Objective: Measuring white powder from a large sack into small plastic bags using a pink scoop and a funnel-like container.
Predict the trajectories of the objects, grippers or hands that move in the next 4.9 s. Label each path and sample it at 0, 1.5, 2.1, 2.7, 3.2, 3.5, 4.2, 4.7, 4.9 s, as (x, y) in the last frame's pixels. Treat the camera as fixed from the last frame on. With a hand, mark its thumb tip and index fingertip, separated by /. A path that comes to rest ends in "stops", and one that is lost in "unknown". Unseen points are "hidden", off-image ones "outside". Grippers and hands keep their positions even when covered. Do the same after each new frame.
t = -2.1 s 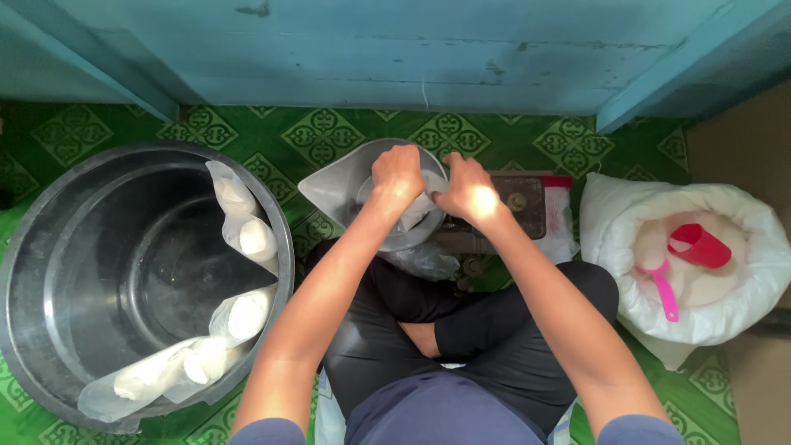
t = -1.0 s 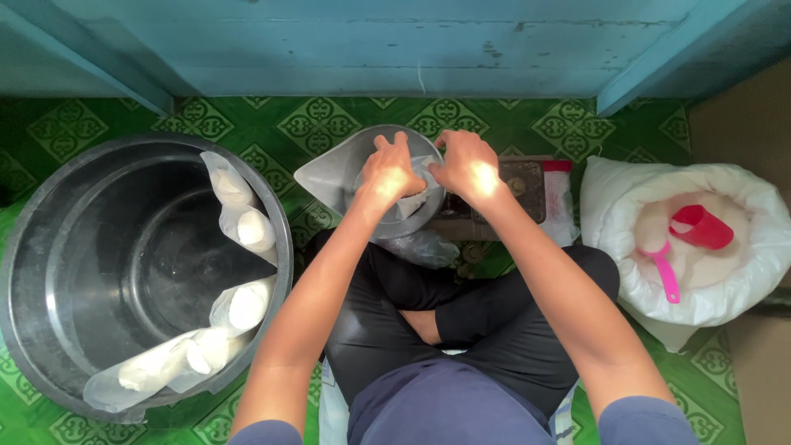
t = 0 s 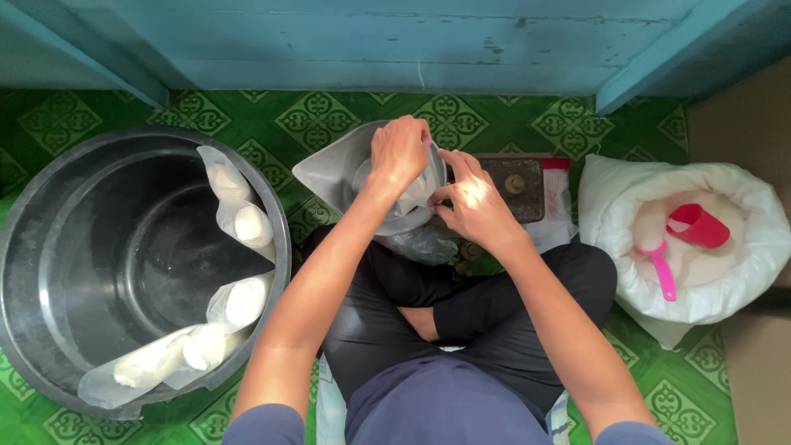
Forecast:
left hand: (419, 147)/(423, 149) (392, 299)/(397, 287) (371, 320)/(374, 315) (370, 323)/(374, 316) (370, 324)/(374, 319) (369, 323)/(373, 317) (371, 321)/(375, 316) stops
right hand: (436, 208)/(436, 208) (647, 238)/(664, 228) (642, 290)/(653, 271) (649, 280)/(656, 265) (664, 288)/(667, 282) (660, 290)/(642, 292) (651, 291)/(648, 284) (652, 292)/(652, 285) (662, 294)/(661, 287)

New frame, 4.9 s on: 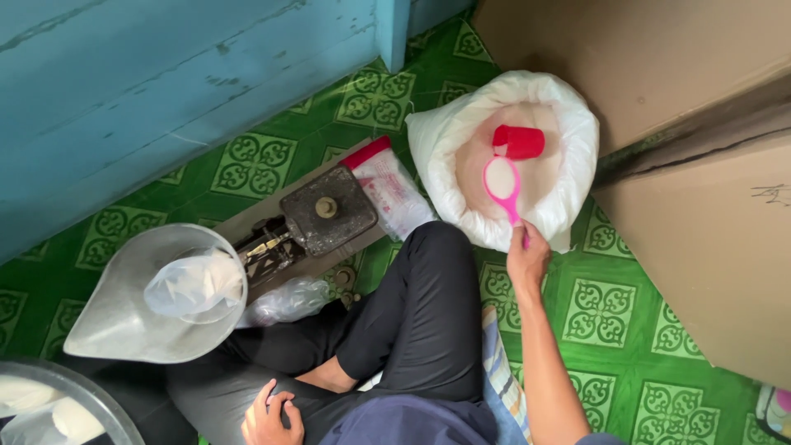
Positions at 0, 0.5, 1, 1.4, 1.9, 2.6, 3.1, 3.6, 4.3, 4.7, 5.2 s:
pink plastic scoop: (507, 195) (444, 198) (262, 270) (223, 274) (217, 279) (220, 275) (203, 286) (205, 288) (198, 289) stops
left hand: (290, 408)/(291, 401) (290, 411)/(284, 397) (209, 362)/(190, 347) (202, 325)/(199, 307) (207, 324)/(212, 315) (209, 323)/(211, 316) (206, 322)/(206, 314) (233, 405)/(229, 401) (246, 411)/(248, 412) stops
right hand: (519, 229)/(518, 219) (479, 215)/(484, 204) (295, 261)/(303, 254) (253, 266)/(258, 249) (244, 271)/(249, 254) (243, 266)/(251, 249) (219, 276)/(230, 258) (219, 278)/(231, 262) (215, 278)/(225, 266) (216, 277)/(226, 265) (209, 276)/(221, 267)

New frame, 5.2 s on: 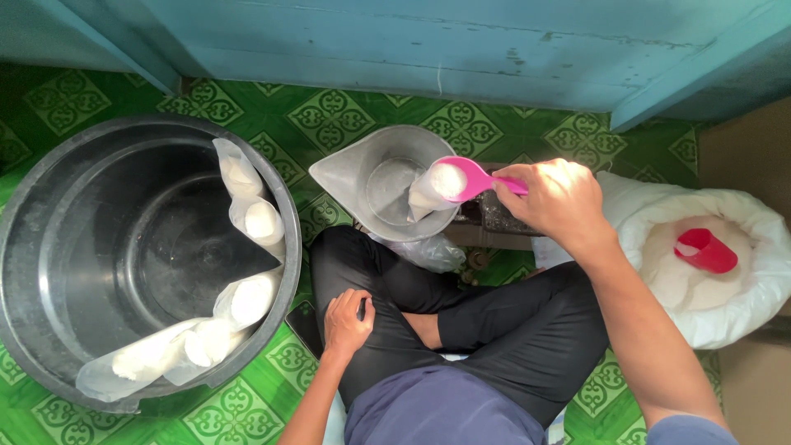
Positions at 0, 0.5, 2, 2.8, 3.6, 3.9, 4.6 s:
pink plastic scoop: (476, 180) (478, 179) (475, 176) (484, 179) (657, 245) (690, 287) (669, 291)
left hand: (368, 299)/(369, 300) (369, 299)/(369, 301) (369, 296)/(369, 297) (368, 297)/(369, 297) (352, 299)/(356, 296) stops
right hand: (500, 179)/(507, 179) (504, 183)/(511, 179) (500, 180)/(503, 177) (514, 195)/(514, 185) (674, 279)/(674, 271) (676, 326)/(690, 305) (650, 315)/(664, 305)

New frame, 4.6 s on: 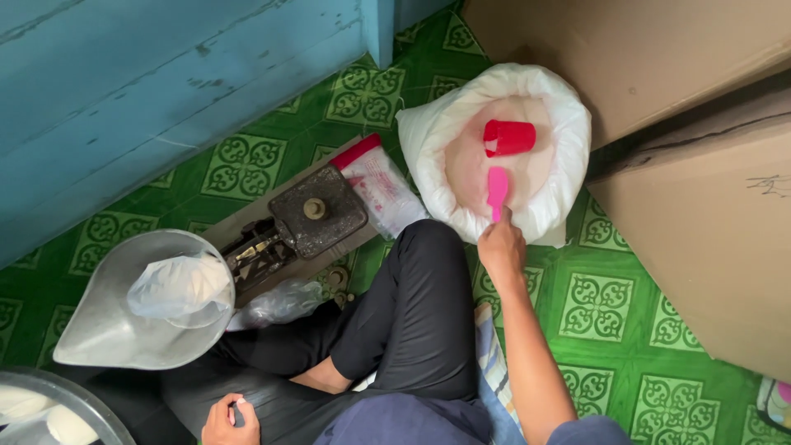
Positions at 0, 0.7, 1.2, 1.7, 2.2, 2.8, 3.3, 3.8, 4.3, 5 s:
pink plastic scoop: (498, 195) (500, 194) (488, 195) (490, 192) (490, 192) (462, 179) (284, 248) (212, 271) (204, 275) (191, 285)
small clear plastic bag: (180, 287) (180, 287) (180, 287) (180, 287) (180, 287) (180, 287) (180, 287) (175, 294) (177, 295) (164, 317)
left hand: (239, 405)/(240, 401) (240, 406)/(243, 400) (239, 406)/(241, 401) (240, 403)/(240, 399) (239, 404)/(238, 401) (242, 413)/(238, 409) (217, 405)/(212, 401) (169, 332)/(168, 317) (184, 323)/(186, 317) (179, 325)/(182, 321)
right hand: (495, 229)/(503, 209) (506, 225)/(504, 218) (503, 223)/(492, 231) (500, 226)/(490, 234) (505, 227)/(494, 233) (498, 213)/(495, 217) (330, 250)/(338, 254) (246, 263)/(275, 259) (238, 265)/(264, 256) (214, 272)/(237, 258)

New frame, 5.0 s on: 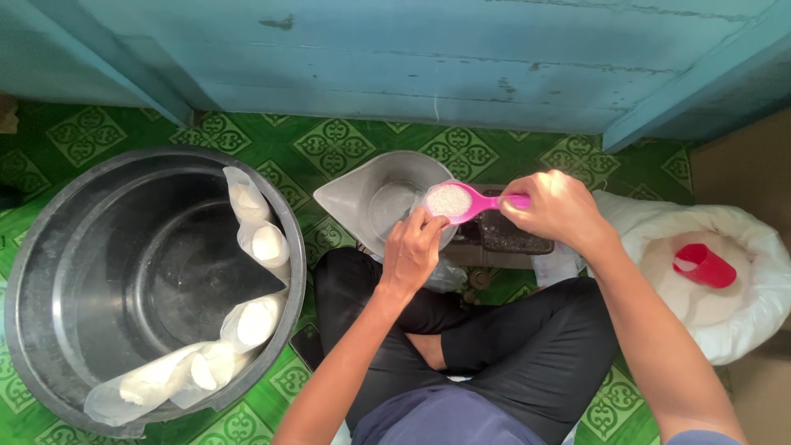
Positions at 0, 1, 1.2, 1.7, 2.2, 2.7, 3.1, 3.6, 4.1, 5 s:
pink plastic scoop: (472, 203) (467, 200) (468, 199) (469, 199) (471, 199) (476, 197) (475, 198) (473, 198) (467, 198) (665, 283)
left hand: (444, 224)/(446, 222) (367, 294)/(367, 294) (368, 293)/(367, 293) (368, 293)/(367, 293) (368, 293)/(367, 293) (367, 293)/(368, 294) (367, 293)/(368, 292) (367, 293)/(367, 292) (368, 293)/(368, 291) (360, 293)/(359, 293)
right hand: (508, 205)/(516, 207) (498, 205)/(502, 201) (500, 202)/(503, 197) (502, 202)/(506, 199) (504, 203)/(509, 198) (506, 199)/(511, 196) (506, 201)/(510, 198) (504, 206)/(505, 201) (496, 212)/(492, 201) (661, 323)/(679, 300)

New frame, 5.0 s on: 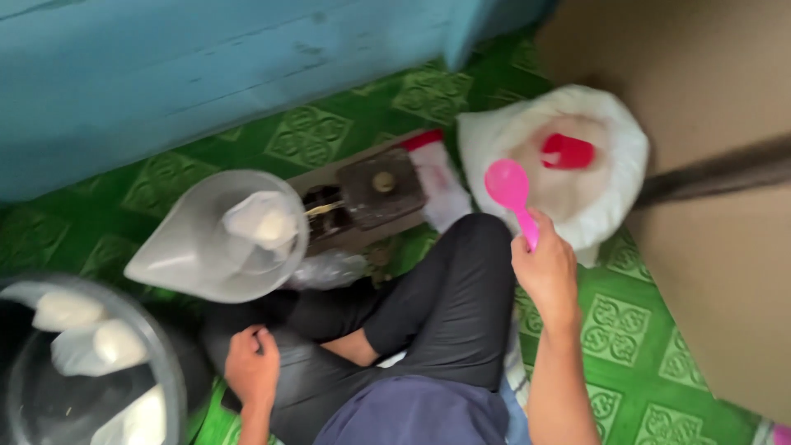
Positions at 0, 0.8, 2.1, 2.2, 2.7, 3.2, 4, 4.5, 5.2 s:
pink plastic scoop: (515, 200) (559, 207) (551, 204) (552, 205) (552, 203) (553, 185) (357, 201) (310, 197) (287, 215)
right hand: (525, 241)/(533, 211) (550, 240)/(561, 220) (564, 234)/(548, 225) (564, 233)/(548, 227) (557, 234)/(557, 227) (572, 217)/(570, 219) (391, 186)/(399, 174) (340, 180)/(350, 174) (308, 199)/(325, 189)

